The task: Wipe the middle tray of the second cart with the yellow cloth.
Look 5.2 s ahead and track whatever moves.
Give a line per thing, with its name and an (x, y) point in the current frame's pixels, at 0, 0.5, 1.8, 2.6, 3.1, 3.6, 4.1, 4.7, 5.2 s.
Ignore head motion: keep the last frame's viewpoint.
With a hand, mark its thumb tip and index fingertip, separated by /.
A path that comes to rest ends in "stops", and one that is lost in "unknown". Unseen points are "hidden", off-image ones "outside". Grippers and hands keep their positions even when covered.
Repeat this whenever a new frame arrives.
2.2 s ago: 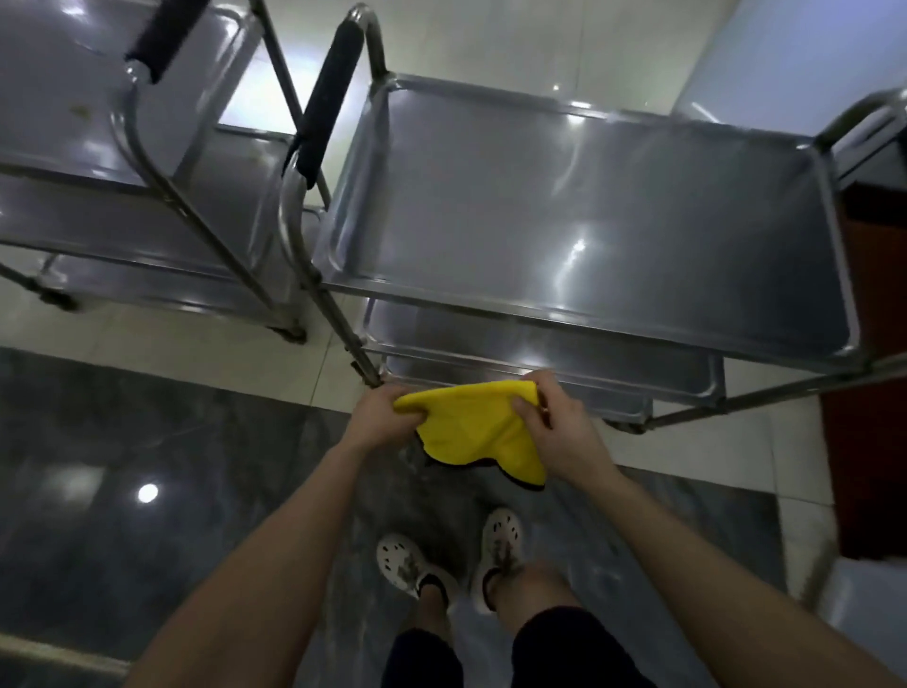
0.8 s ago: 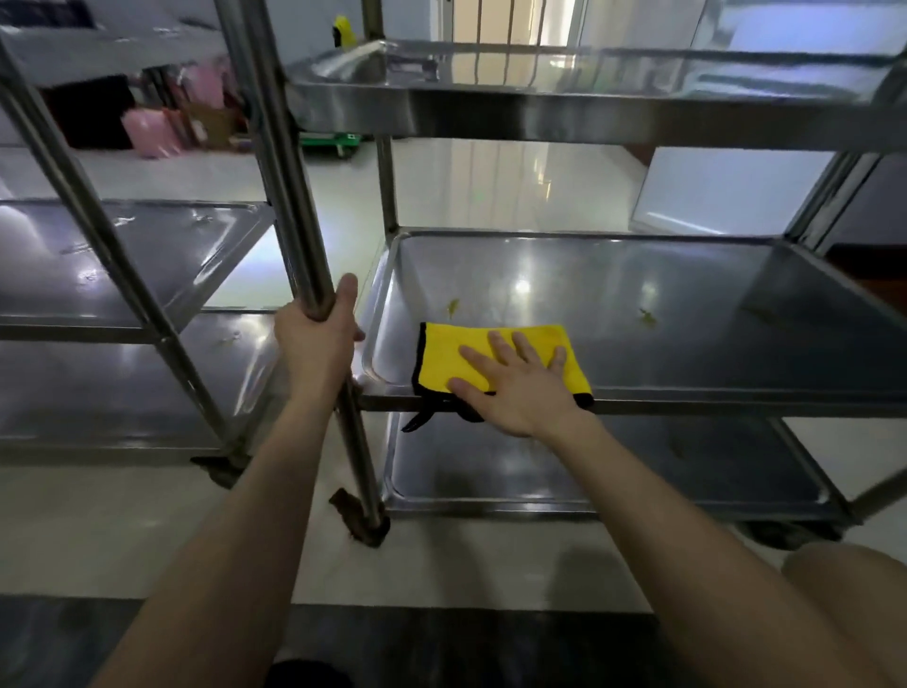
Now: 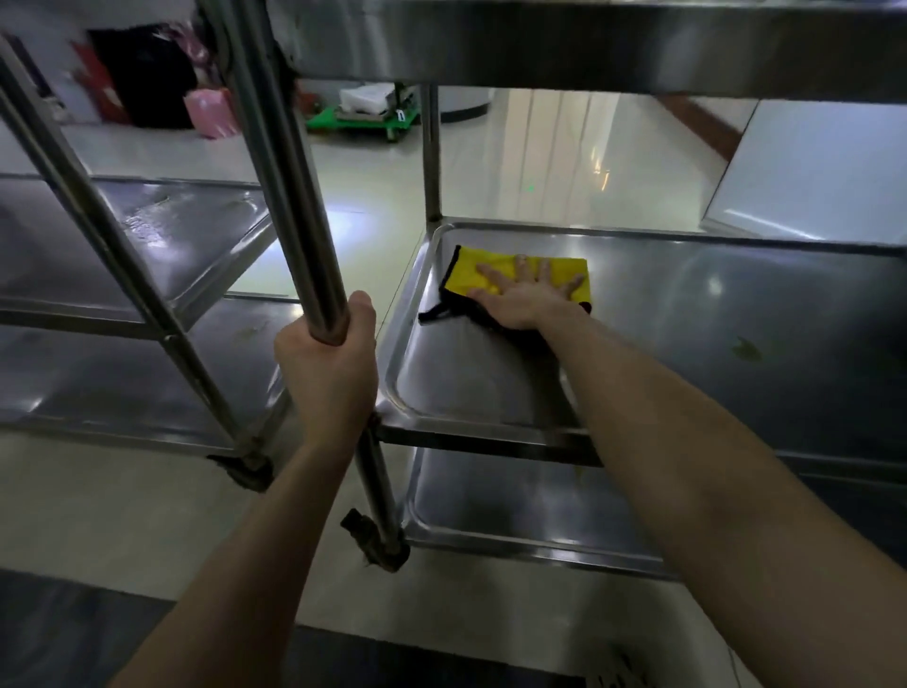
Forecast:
yellow cloth with black trim: (516, 282) (475, 376) (601, 373) (614, 308) (454, 291) (654, 388) (810, 396) (681, 283) (761, 394)
left hand: (359, 296)/(354, 348) (364, 296)/(353, 349) (360, 283)/(351, 330) (361, 293)/(371, 320) (354, 292)/(368, 324) (358, 304)/(293, 314) (629, 364)/(605, 342) stops
right hand: (470, 289)/(485, 264) (422, 396)/(428, 357) (560, 384)/(562, 345) (567, 313)/(581, 288) (407, 310)/(417, 278) (618, 414)/(602, 369) (763, 406)/(751, 359) (638, 290)/(643, 265) (725, 414)/(709, 369)

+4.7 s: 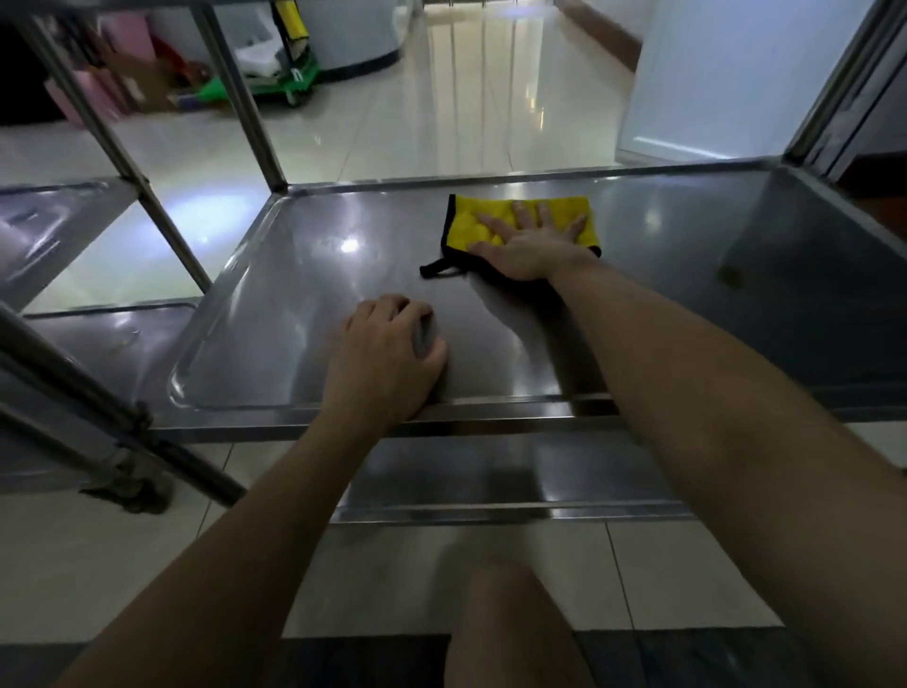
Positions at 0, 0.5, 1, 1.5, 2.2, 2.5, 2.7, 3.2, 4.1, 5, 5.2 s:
yellow cloth with black trim: (519, 231) (569, 344) (776, 353) (665, 224) (725, 331) (888, 332) (876, 294) (669, 237) (745, 329) (841, 297) (800, 250)
left hand: (440, 338)/(424, 315) (442, 335)/(425, 312) (625, 318)/(596, 292) (620, 337)/(592, 304) (615, 340)/(595, 311) (623, 336)/(595, 306) (628, 337)/(600, 306) (625, 333)/(595, 300) (626, 335)/(592, 319) (634, 334)/(596, 305) (624, 336)/(592, 301)
right hand: (470, 246)/(485, 216) (528, 372)/(524, 324) (717, 371)/(717, 320) (613, 230)/(628, 201) (679, 348)/(675, 303) (832, 348)/(825, 302) (822, 302)/(813, 264) (625, 247)/(627, 218) (671, 314)/(727, 280) (804, 272)/(811, 239) (769, 222)/(770, 209)

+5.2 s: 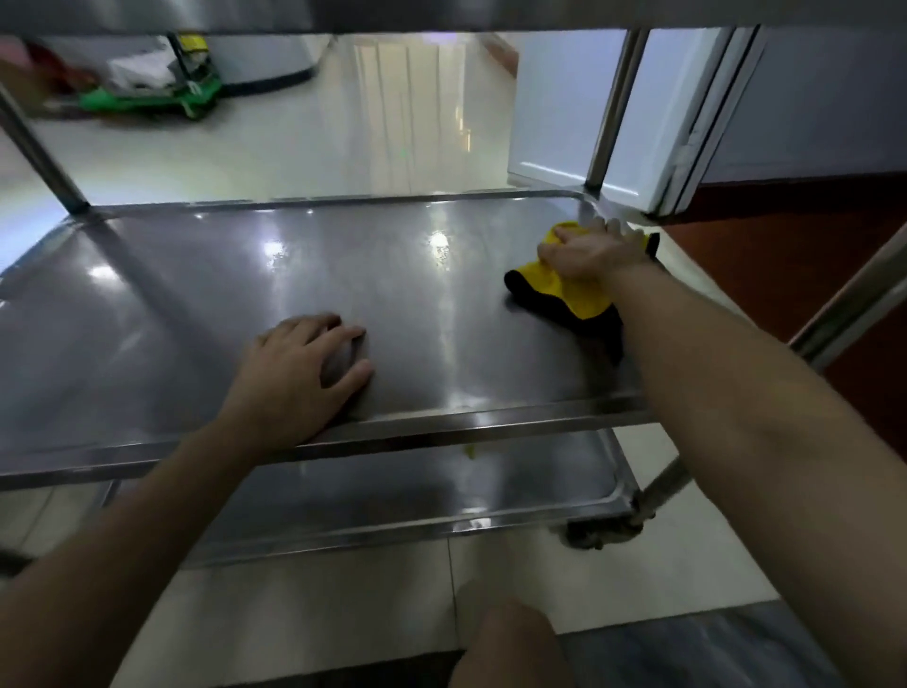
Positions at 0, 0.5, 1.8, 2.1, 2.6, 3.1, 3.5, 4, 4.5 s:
yellow cloth with black trim: (578, 272) (427, 286) (262, 354) (347, 249) (192, 363) (216, 316) (117, 286) (60, 417) (36, 333)
left hand: (366, 362)/(360, 326) (373, 361)/(362, 326) (91, 389)/(108, 382) (106, 393)/(119, 382) (49, 397)/(53, 387) outside outside outside outside
right hand: (543, 247)/(558, 235) (383, 286)/(376, 255) (223, 378)/(201, 339) (303, 250)/(312, 224) (134, 385)/(116, 349) (160, 329)/(150, 294) (43, 290)/(57, 261) (11, 452)/outside outside

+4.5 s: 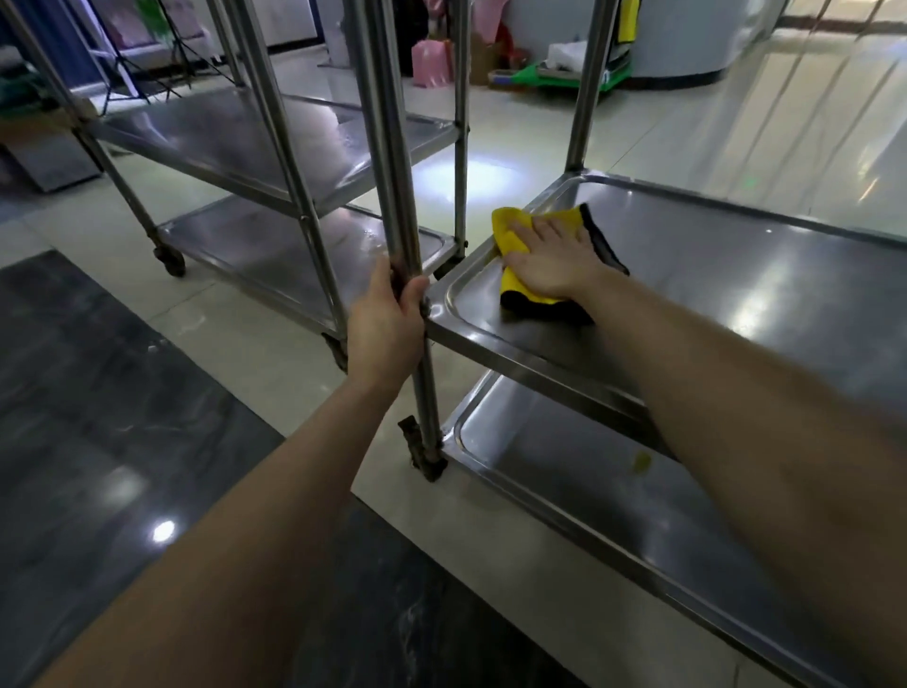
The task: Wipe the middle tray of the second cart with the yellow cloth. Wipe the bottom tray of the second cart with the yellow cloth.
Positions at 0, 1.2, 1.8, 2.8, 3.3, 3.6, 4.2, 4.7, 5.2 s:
yellow cloth with black trim: (550, 260) (567, 418) (578, 505) (571, 495) (630, 465) (618, 424) (584, 393) (523, 449) (556, 379)
left hand: (415, 277)/(410, 277) (484, 383)/(482, 369) (559, 442)/(556, 414) (476, 437)/(435, 414) (448, 379)/(441, 395) (448, 386)/(444, 398) (450, 389)/(448, 407) stops
right hand: (507, 249)/(513, 218) (654, 491)/(643, 454) (660, 519)/(686, 499) (544, 495)/(547, 455) (605, 466)/(609, 431) (564, 414)/(592, 389) (549, 396)/(558, 370) (499, 468)/(489, 437) (518, 379)/(529, 356)

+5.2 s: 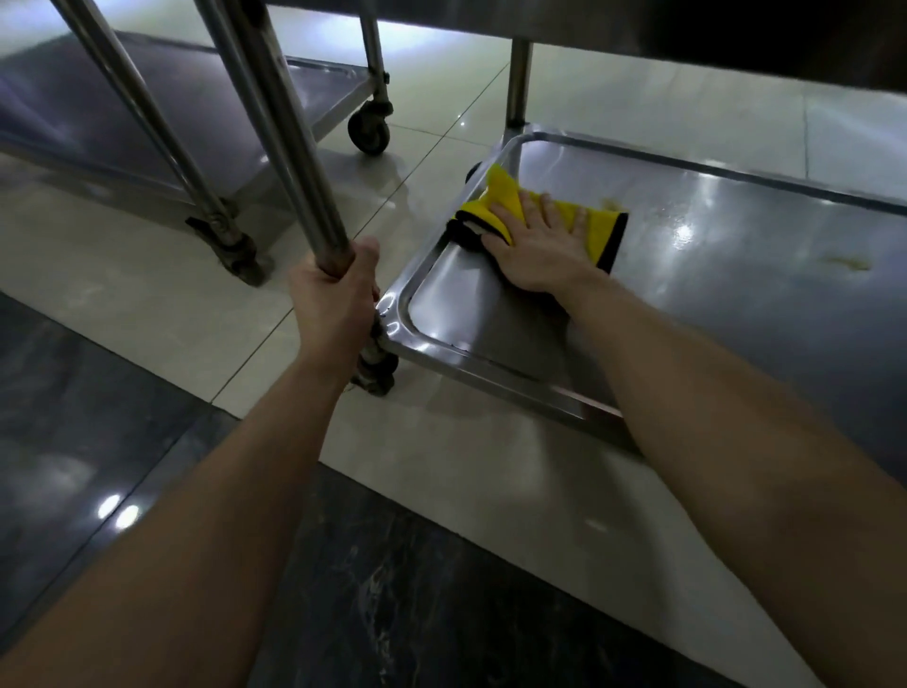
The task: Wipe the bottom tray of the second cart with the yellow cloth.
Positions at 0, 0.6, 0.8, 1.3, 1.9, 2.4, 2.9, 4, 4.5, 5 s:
yellow cloth with black trim: (539, 227) (620, 355) (747, 363) (563, 258) (748, 405) (815, 354) (667, 323) outside outside outside
left hand: (372, 245)/(371, 271) (373, 248)/(372, 276) (373, 246)/(372, 275) (374, 249)/(375, 277) (379, 250)/(321, 263) (574, 359)/(563, 322) (564, 351)/(555, 314) (764, 401)/(738, 361) stops
right hand: (484, 233)/(495, 203) (578, 380)/(561, 336) (693, 372)/(681, 328) (507, 263)/(518, 230) (692, 416)/(682, 364) (762, 360)/(749, 314) (614, 338)/(612, 291) outside (845, 447)/(831, 387) outside

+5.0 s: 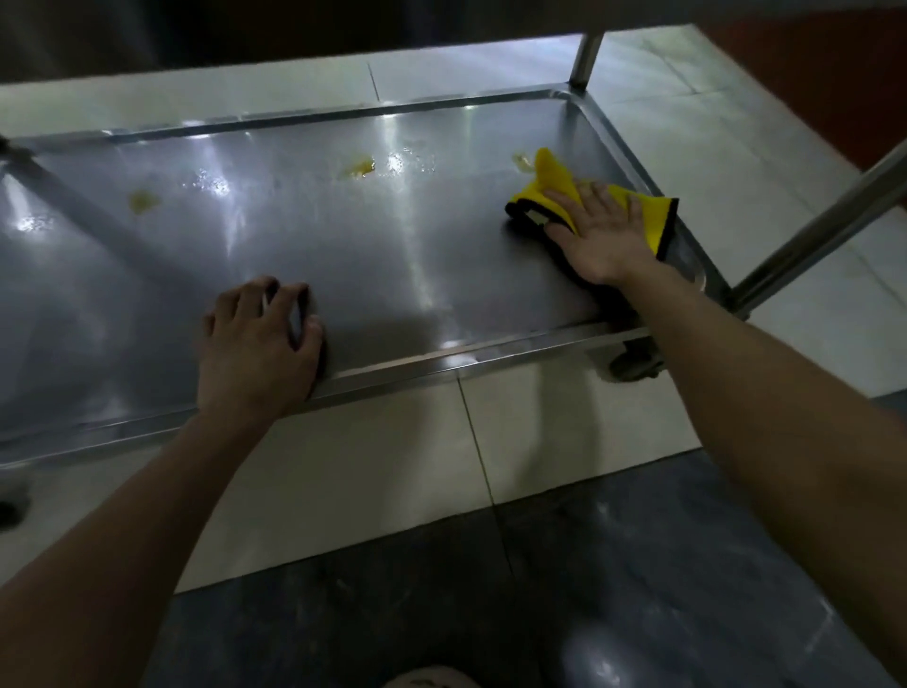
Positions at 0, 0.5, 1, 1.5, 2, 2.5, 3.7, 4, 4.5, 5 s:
yellow cloth with black trim: (592, 216) (448, 290) (582, 203) (366, 313) (332, 221) (241, 342) (121, 357) (69, 266) (41, 418) hidden
left hand: (314, 320)/(297, 291) (313, 322)/(296, 293) (313, 318)/(298, 290) (253, 311)/(256, 284) (138, 344)/(133, 335) (115, 350)/(123, 341) outside outside outside unknown
right hand: (547, 226)/(549, 194) (432, 325)/(403, 290) (542, 216)/(540, 185) (351, 356)/(322, 322) (298, 245)/(281, 211) (223, 392)/(194, 348) (109, 400)/(73, 367) (1, 301)/(5, 260) (66, 462)/(6, 454) unknown

